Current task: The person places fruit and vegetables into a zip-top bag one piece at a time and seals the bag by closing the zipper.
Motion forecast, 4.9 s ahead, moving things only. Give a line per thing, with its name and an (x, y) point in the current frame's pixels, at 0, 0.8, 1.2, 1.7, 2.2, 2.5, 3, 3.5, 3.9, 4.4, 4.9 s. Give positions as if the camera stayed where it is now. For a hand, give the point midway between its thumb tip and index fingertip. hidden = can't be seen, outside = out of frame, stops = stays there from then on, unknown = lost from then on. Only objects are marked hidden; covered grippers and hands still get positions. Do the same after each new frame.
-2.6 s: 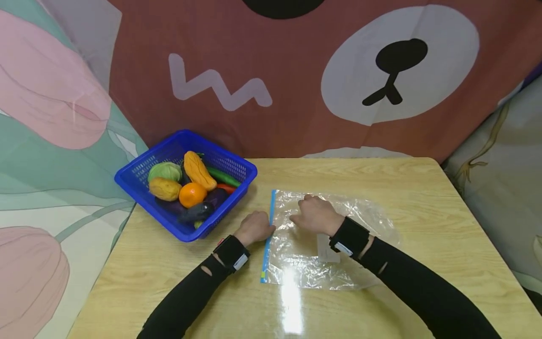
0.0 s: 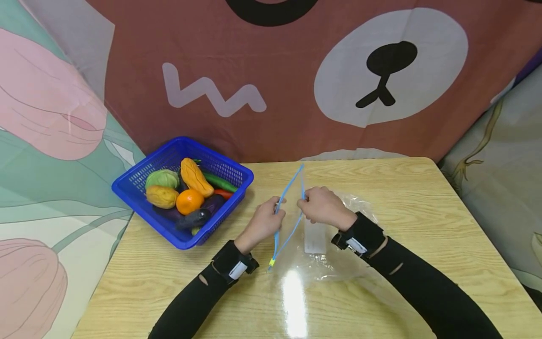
clear zip-top bag with blue zipper: (320, 234) (317, 225) (318, 215) (320, 217) (330, 222) (335, 227) (339, 230) (344, 231) (343, 232) (341, 234) (336, 233)
slender black eggplant: (193, 220) (193, 220) (193, 220) (193, 220) (193, 220) (195, 218) (199, 215) (202, 198) (240, 173) (289, 185) (288, 190)
left hand: (286, 205) (275, 199) (270, 195) (278, 195) (280, 193) (244, 197) (209, 213) (211, 201) (244, 171) (288, 182) (292, 186)
right hand: (304, 207) (318, 189) (328, 188) (327, 193) (318, 193) (317, 194) (319, 194) (321, 193) (319, 194) (317, 196) (318, 191)

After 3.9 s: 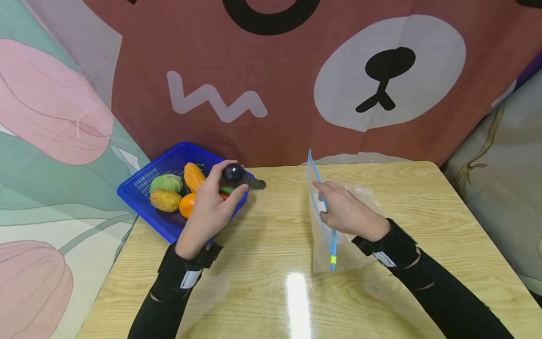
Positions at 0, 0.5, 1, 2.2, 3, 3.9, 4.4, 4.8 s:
clear zip-top bag with blue zipper: (342, 235) (340, 237) (335, 237) (323, 225) (319, 219) stops
slender black eggplant: (240, 177) (287, 188) (286, 194) (295, 210) (316, 222) stops
left hand: (243, 174) (286, 185) (291, 189) (297, 192) (260, 181) (198, 194) (200, 197) (203, 205)

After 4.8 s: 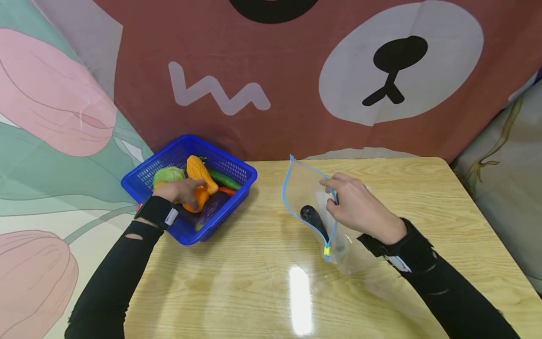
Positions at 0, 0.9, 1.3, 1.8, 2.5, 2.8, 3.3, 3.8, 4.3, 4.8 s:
round orange: (196, 200) (202, 184) (224, 180) (291, 190) (308, 201) (306, 209) (328, 225) stops
left hand: (204, 200) (204, 186) (228, 179) (294, 188) (312, 200) (311, 194) (305, 188) (252, 170) (228, 191) (223, 201)

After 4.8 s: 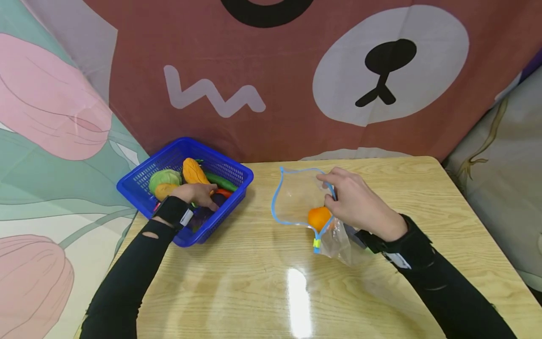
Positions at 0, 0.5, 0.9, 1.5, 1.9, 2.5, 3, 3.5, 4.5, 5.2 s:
plump purple eggplant: (206, 210) (209, 209) (206, 212) (207, 207) (213, 188) (254, 166) (284, 177) (299, 190) (321, 201) (321, 201)
left hand: (219, 202) (221, 201) (219, 206) (220, 200) (223, 178) (257, 154) (286, 173) (301, 192) (298, 188) (235, 170)

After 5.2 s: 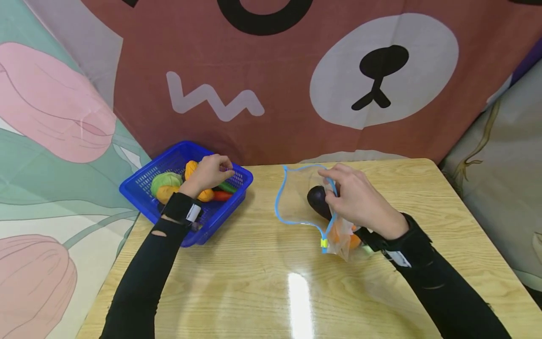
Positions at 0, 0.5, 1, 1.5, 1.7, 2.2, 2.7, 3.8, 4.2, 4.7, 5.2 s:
long yellow-orange squash: (196, 180) (200, 185) (199, 181) (200, 181) (200, 183) (206, 170) (217, 159) (270, 167) (302, 192) (316, 210) (315, 216)
left hand: (235, 171) (208, 168) (206, 171) (203, 170) (202, 170) (204, 156) (213, 145) (268, 160) (306, 186) (315, 211) (311, 212)

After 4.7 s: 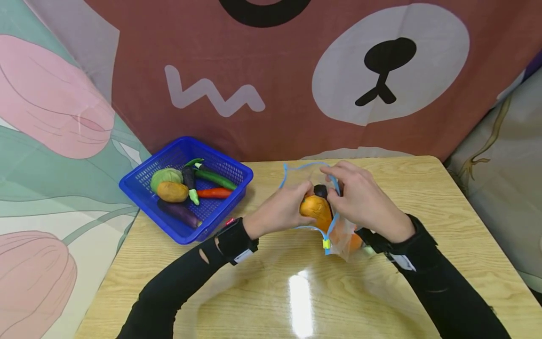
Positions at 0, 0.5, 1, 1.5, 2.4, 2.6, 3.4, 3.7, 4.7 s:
green cucumber: (216, 178) (216, 178) (216, 178) (219, 179) (221, 181) (221, 180) (217, 170) (211, 158) (232, 148)
left hand: (316, 211) (311, 211) (296, 182) (257, 158) (228, 184) (231, 188) (230, 171) (219, 155) (229, 133)

